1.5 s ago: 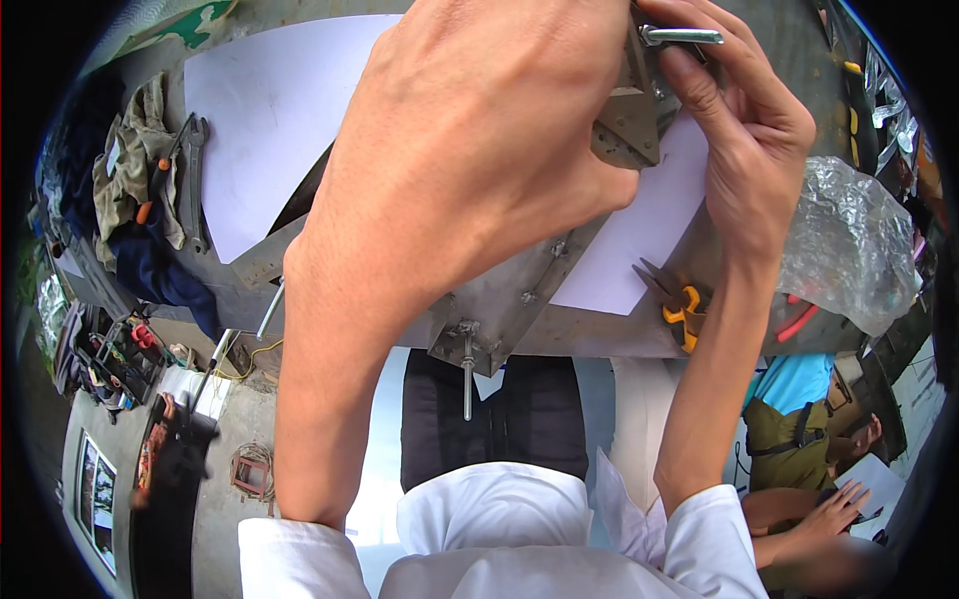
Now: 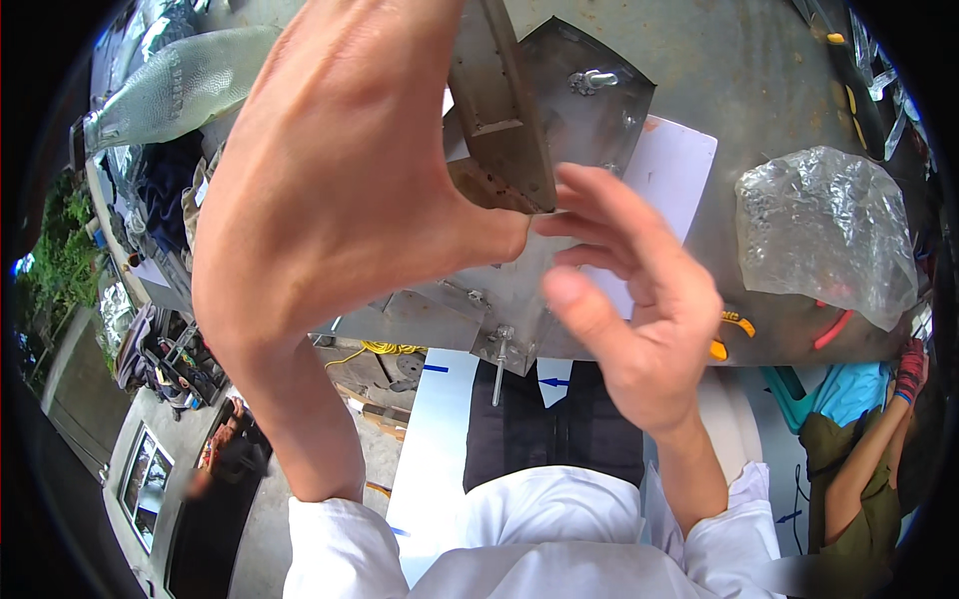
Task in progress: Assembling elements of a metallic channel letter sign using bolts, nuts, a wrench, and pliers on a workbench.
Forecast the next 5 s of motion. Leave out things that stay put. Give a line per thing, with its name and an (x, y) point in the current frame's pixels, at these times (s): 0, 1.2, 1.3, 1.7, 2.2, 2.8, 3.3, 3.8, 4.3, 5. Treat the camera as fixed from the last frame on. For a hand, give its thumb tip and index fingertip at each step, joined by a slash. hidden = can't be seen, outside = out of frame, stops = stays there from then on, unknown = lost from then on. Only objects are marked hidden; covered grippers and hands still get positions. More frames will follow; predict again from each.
metal try square: (502, 127) (592, 155) (590, 136) (598, 121) (607, 123) (619, 144) (628, 154) (636, 158) (640, 163) (665, 141)
left hand: (421, 183)/outside (627, 180)/(452, 14) (634, 175)/(453, 28) (640, 155)/(486, 33) (628, 140)/(467, 29) (655, 119)/(499, 25) (632, 125)/(513, 69) (631, 138)/(518, 80) (633, 147)/(520, 85) (647, 148)/(553, 85)
right hand: (544, 278)/(565, 178) (547, 363)/(547, 367) (550, 348)/(552, 353) (582, 314)/(590, 313) (705, 206)/(693, 165) (617, 78)/(592, 49) (617, 95)/(589, 53) (626, 85)/(603, 55) (621, 80)/(599, 43) (593, 87)/(557, 53)

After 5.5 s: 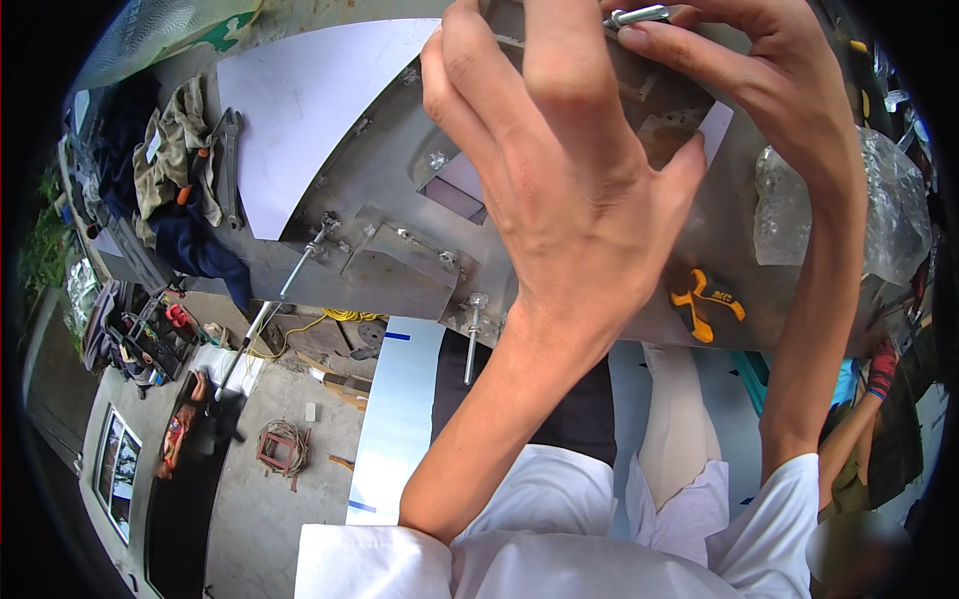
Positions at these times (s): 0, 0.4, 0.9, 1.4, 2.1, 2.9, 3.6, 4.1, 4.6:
metal try square: (668, 120) (666, 113) (668, 105) (669, 106) (676, 96) (683, 94) (650, 128) hidden hidden
left hand: (644, 106)/(556, 18) (642, 107)/(553, 19) (641, 106)/(548, 21) (641, 106)/(548, 21) (644, 101)/(552, 15) (646, 103)/(554, 14) (501, 117)/(406, 10) unknown
right hand: (633, 41)/(614, 2) (631, 34)/outside (643, 31)/outside (616, 29)/(608, 8) (646, 29)/(602, 1) (642, 28)/outside (616, 15)/outside (629, 14)/outside (634, 38)/outside

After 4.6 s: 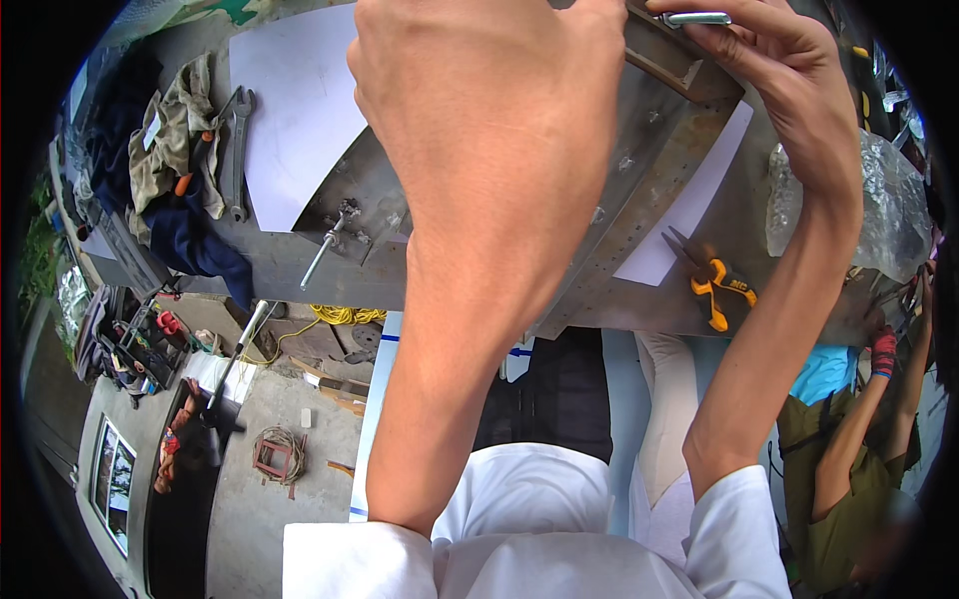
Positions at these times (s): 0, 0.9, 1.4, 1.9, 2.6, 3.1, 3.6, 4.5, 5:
metal try square: hidden hidden (883, 272) outside outside outside stops
yellow-handled long-nose pliers: (709, 279) (709, 279) (709, 279) (709, 279) (709, 279) (711, 349) (748, 226) (744, 120) (742, 117)
right hand: (669, 37)/outside (720, 117)/(727, 87) (881, 258)/(864, 242) unknown

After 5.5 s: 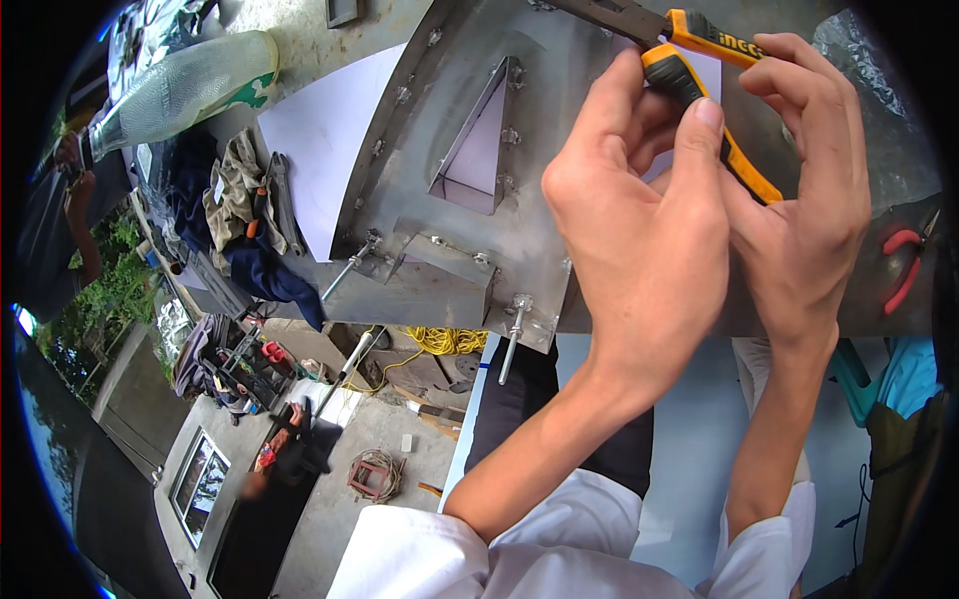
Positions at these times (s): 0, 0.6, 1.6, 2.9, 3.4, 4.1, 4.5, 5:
yellow-handled long-nose pliers: (667, 37) (666, 36) (670, 27) (615, 27) (643, 36) (682, 47) (698, 50) (707, 56)
left hand: (711, 79)/(654, 23) (723, 112)/(645, 46) (738, 99)/(645, 38) (898, 333)/(912, 279) (879, 246)/(878, 201) (332, 268)/(270, 232) (290, 248)/(257, 233) (295, 236)/(278, 221)
right hand: (725, 131)/(749, 72) (728, 131)/(747, 27) (750, 127)/(756, 18) (669, 122)/(717, 69) (687, 127)/(726, 36) (745, 131)/(766, 35) (754, 136)/(770, 40) (771, 138)/(778, 40)

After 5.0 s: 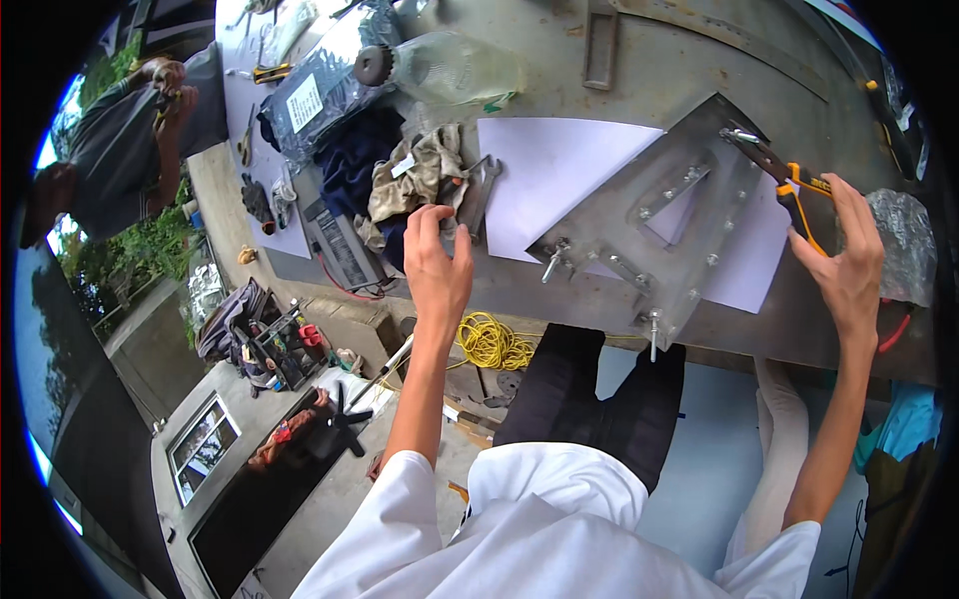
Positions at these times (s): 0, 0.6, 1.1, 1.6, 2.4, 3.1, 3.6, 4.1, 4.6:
yellow-handled long-nose pliers: (788, 180) (785, 180) (792, 175) (793, 171) (792, 169) (795, 167) stops
steel open-end wrench: (479, 195) (487, 195) (680, 138) (679, 120) (687, 110) hidden hidden hidden (706, 95)
metal channel letter A with bolts: (671, 210) (671, 211) (669, 209) (670, 210) (668, 208) (671, 207) (673, 205) (663, 189) (668, 191)
left hand: (460, 227)/(446, 210) (463, 221)/(457, 206) (641, 135)/(636, 121) (654, 118)/(645, 101) (653, 96)/(649, 86) (669, 62)/(690, 55) (688, 61)/(708, 59) (697, 56)/(709, 53) (683, 82)/(688, 69)
right hand: (813, 230)/(830, 171) (807, 232)/(827, 174) (818, 239)/(830, 170) (822, 238)/(833, 169) (823, 236)/(832, 167) (826, 235)/(833, 165) (834, 229)/(840, 161) stops

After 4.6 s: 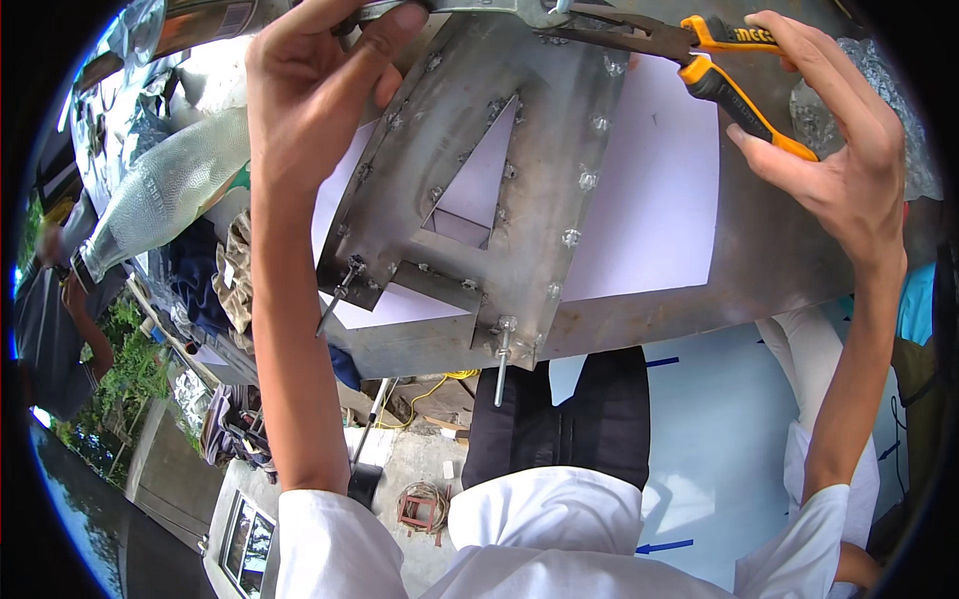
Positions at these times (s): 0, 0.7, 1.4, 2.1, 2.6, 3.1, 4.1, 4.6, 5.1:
yellow-handled long-nose pliers: (695, 48) (680, 39) (675, 29) (670, 29) (667, 28) (666, 34) (663, 40) (666, 33) (668, 26)
steel open-end wrench: (457, 4) (399, 82) (433, 52) (489, 38) (412, 53) (405, 96) (455, 120) (448, 90) (447, 60)
metal channel letter A with bolts: (477, 180) (493, 207) (488, 219) (488, 223) (494, 220) (490, 222) (479, 221) (468, 220) (466, 219)
left hand: (417, 11)/outside (368, 104)/(376, 65) (383, 63)/(396, 32) (399, 18)/outside (371, 67)/(384, 35) (376, 121)/(376, 91) (432, 162)/(424, 137) (373, 142)/(409, 88) (387, 99)/(422, 32)
right hand: (781, 124)/(767, 37) (697, 46)/(741, 12) (700, 43)/outside unknown

